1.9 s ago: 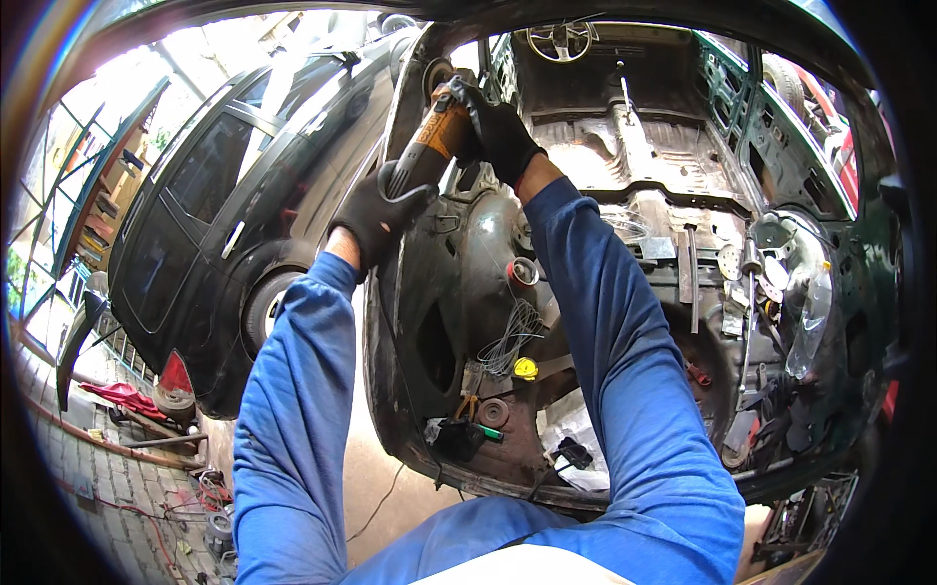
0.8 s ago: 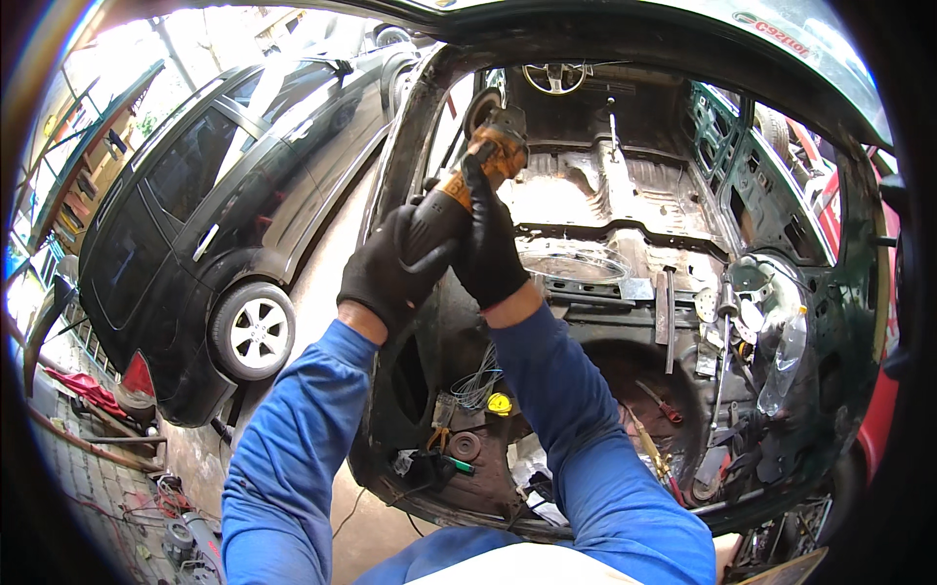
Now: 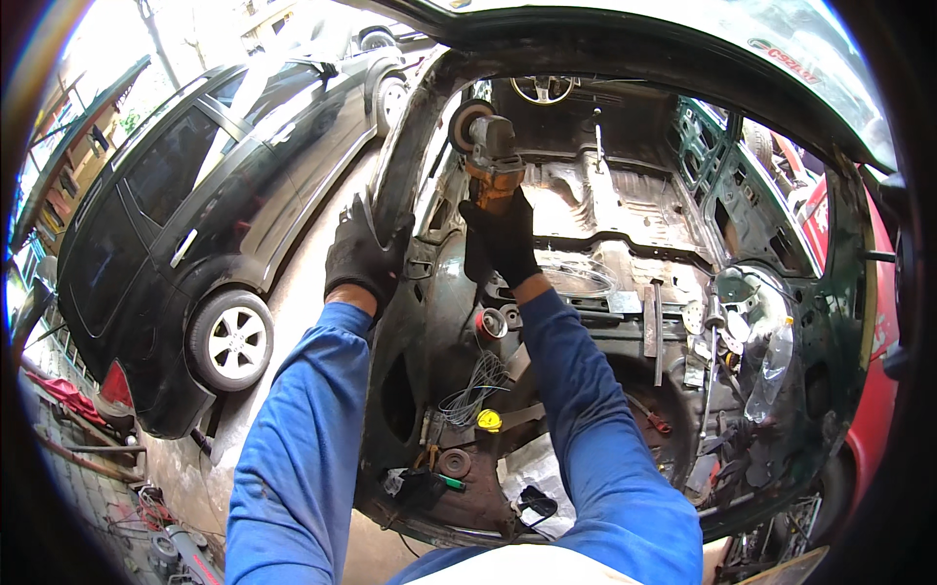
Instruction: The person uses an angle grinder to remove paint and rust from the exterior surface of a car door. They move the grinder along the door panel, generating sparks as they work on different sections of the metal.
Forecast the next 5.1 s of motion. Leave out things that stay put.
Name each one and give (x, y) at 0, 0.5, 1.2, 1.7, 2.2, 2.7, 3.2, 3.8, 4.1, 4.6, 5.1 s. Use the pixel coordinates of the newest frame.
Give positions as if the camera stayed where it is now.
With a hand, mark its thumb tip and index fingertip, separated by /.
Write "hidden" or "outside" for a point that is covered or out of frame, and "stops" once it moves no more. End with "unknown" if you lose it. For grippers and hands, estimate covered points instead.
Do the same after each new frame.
orange and black angle grinder: (493, 183) (483, 158) (482, 159) (484, 157) (484, 161) (489, 162) (487, 159) (478, 162) (463, 185) (472, 187) (480, 176)
right hand: (462, 202)/(482, 185) (447, 174)/(465, 163) (443, 170)/(466, 156) (443, 171)/(466, 156) (446, 171)/(474, 154) (450, 171)/(478, 155) (450, 166)/(478, 151) (444, 175)/(462, 160) (455, 180)/(445, 179) (510, 164)/(455, 174) (519, 144)/(472, 142)

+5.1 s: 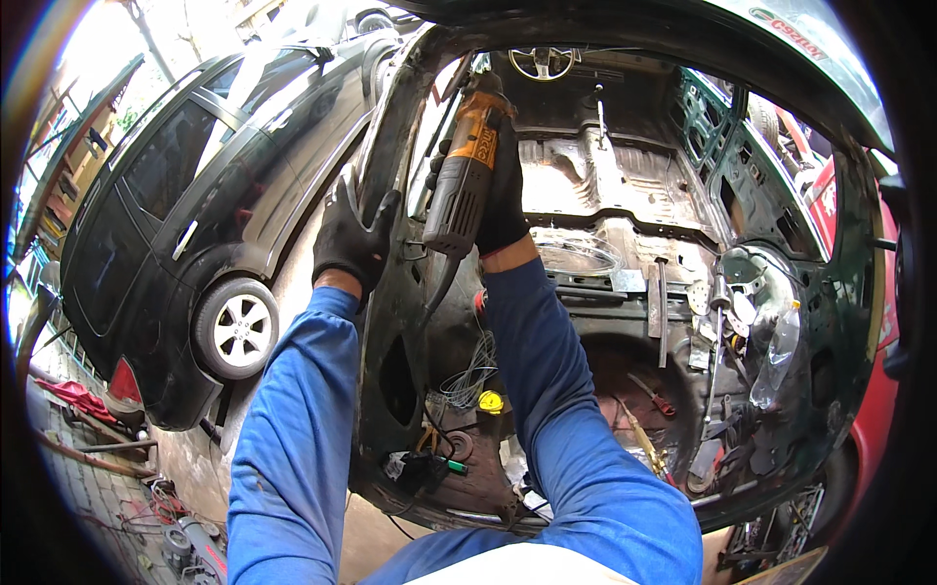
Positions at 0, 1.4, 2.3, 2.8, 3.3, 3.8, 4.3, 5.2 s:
orange and black angle grinder: (471, 152) (491, 208) (495, 173) (493, 254) (472, 180) (495, 208) (539, 317) (552, 374)
left hand: (391, 197)/(341, 172) (397, 196)/(340, 174) (384, 198)/(339, 167) (372, 200)/(330, 170) (380, 197)/(337, 169) (384, 199)/(341, 171) (417, 215)/(396, 168) (442, 57)/(445, 49)
right hand: (511, 118)/(461, 118) (527, 187)/(467, 173) (531, 154)/(472, 142) (529, 226)/(475, 222) (511, 153)/(445, 153) (534, 182)/(472, 179) (559, 309)/(523, 304) (562, 371)/(535, 373)

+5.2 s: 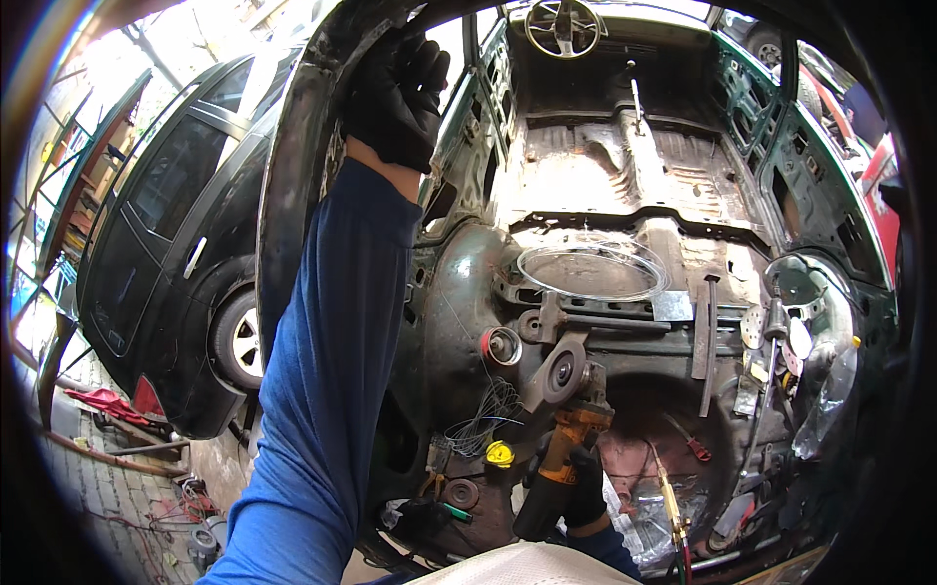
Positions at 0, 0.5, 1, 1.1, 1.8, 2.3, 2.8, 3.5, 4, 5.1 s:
orange and black angle grinder: (565, 446) (583, 442) (586, 438) (587, 438) (554, 432) (432, 375) (402, 238) (412, 217) (399, 287) (399, 513)
left hand: (389, 37)/(394, 25) (396, 47)/(395, 22) (402, 51)/(397, 26) (401, 52)/(396, 26) (300, 340)/(269, 273) (306, 412)/(282, 367) (298, 410)/(276, 366) (293, 412)/(279, 368) (282, 408)/(283, 369) (314, 549)/(318, 537)
right hand: (576, 447)/(546, 441) (593, 446)/(563, 443) (598, 441)/(567, 438) (596, 442)/(566, 438) (551, 436)/(551, 402) (427, 374)/(429, 326) (399, 247)/(369, 209) (384, 236)/(384, 187) (390, 300)/(378, 260) (404, 498)/(379, 503)

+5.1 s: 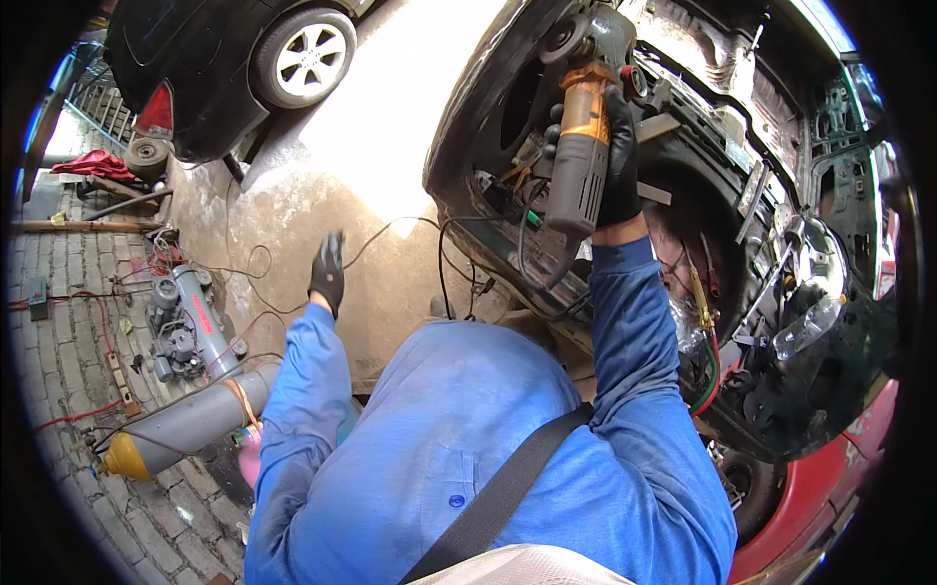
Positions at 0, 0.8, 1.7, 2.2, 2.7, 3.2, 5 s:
orange and black angle grinder: (586, 117) (550, 346) (357, 298) (326, 285) (372, 210) (398, 218) (271, 249)
left hand: (332, 245)/(338, 233) (462, 346)/(472, 336) (307, 279)/(317, 275) (315, 180)/(320, 181) (276, 180)/(279, 180) (315, 115)/(318, 115) (327, 135)/(346, 130)
right hand: (612, 96)/(565, 104) (598, 359)/(543, 299) (346, 289)/(382, 275) (316, 273)/(356, 274) (355, 204)/(397, 199) (391, 209)/(420, 222) (270, 229)/(283, 256)

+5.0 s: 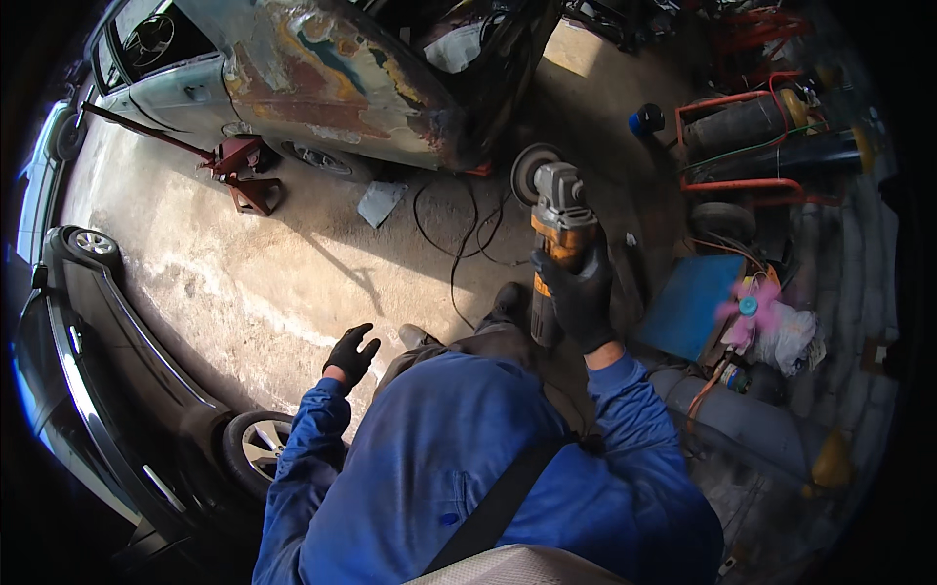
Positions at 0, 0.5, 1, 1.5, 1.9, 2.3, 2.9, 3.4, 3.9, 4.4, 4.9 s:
orange and black angle grinder: (559, 241) (651, 234) (659, 221) (656, 178) (662, 146) (672, 123) (650, 108) (626, 142) (608, 135) (594, 43) outside
welding clamp with black cable: hidden hidden hidden hidden (452, 28) outside (524, 254) (500, 303) (498, 306) (490, 277) (404, 158)
left hand: (380, 342)/(371, 324) (468, 119)/(457, 96) (446, 32)/(457, 17) (464, 29)/(466, 18) (458, 37)/(464, 31) (490, 2)/outside (540, 240)/(532, 232) (522, 294)/(518, 291) (524, 295)/(513, 297) (459, 242)/(440, 249) (417, 121)/(387, 138)
right hand: (535, 255)/(562, 217) (634, 242)/(654, 216) (642, 223)/(663, 212) (641, 179)/(661, 170) (647, 149)/(662, 138) (665, 131)/(666, 114) (649, 119)/(639, 95) (628, 159)/(613, 129) (608, 151)/(591, 120) (592, 52)/(576, 33) (518, 3)/outside

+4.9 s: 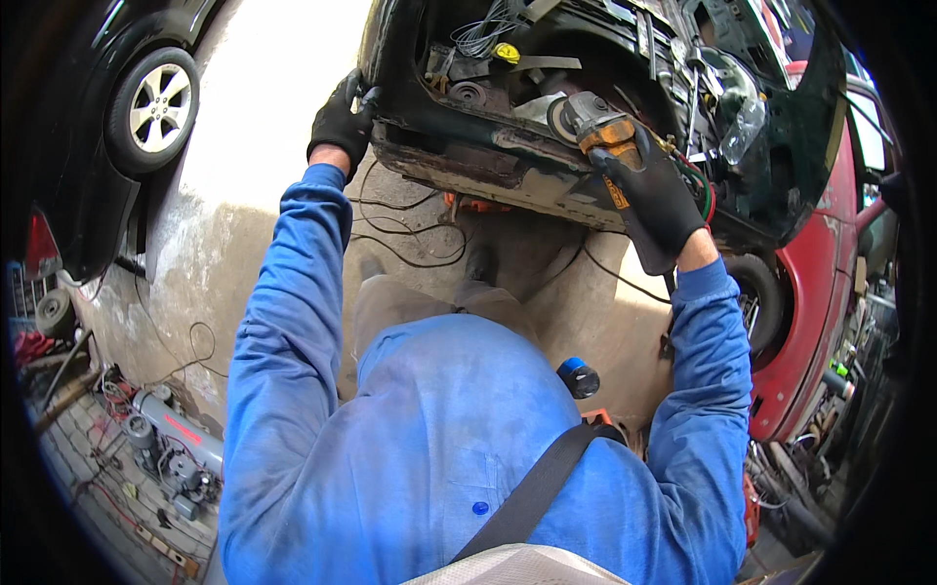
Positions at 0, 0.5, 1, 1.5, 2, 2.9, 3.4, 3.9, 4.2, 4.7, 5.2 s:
orange and black angle grinder: (615, 154) (549, 120) (566, 133) (573, 129) (585, 128) (572, 125) (525, 102) (538, 101) (508, 94) (515, 89) (596, 118)
welding clamp with black cable: (363, 99) (370, 109) (374, 110) (373, 106) (376, 108) (320, 240) stops
left hand: (379, 90)/(357, 69) (375, 95)/(358, 76) (377, 96)/(360, 76) (376, 95)/(360, 77) (378, 95)/(361, 76) (367, 174)/(350, 169) (426, 355)/(421, 357) (397, 304)/(393, 303) (411, 317)/(404, 317) (415, 327)/(411, 328) (421, 333)/(418, 333)
right hand: (601, 162)/(619, 128) (534, 130)/(541, 105) (551, 147)/(558, 118) (557, 131)/(563, 119) (566, 128)/(570, 117) (579, 152)/(569, 91) (529, 131)/(516, 66) (534, 130)/(523, 66) (515, 124)/(507, 62) (516, 122)/(511, 59) (588, 149)/(581, 84)

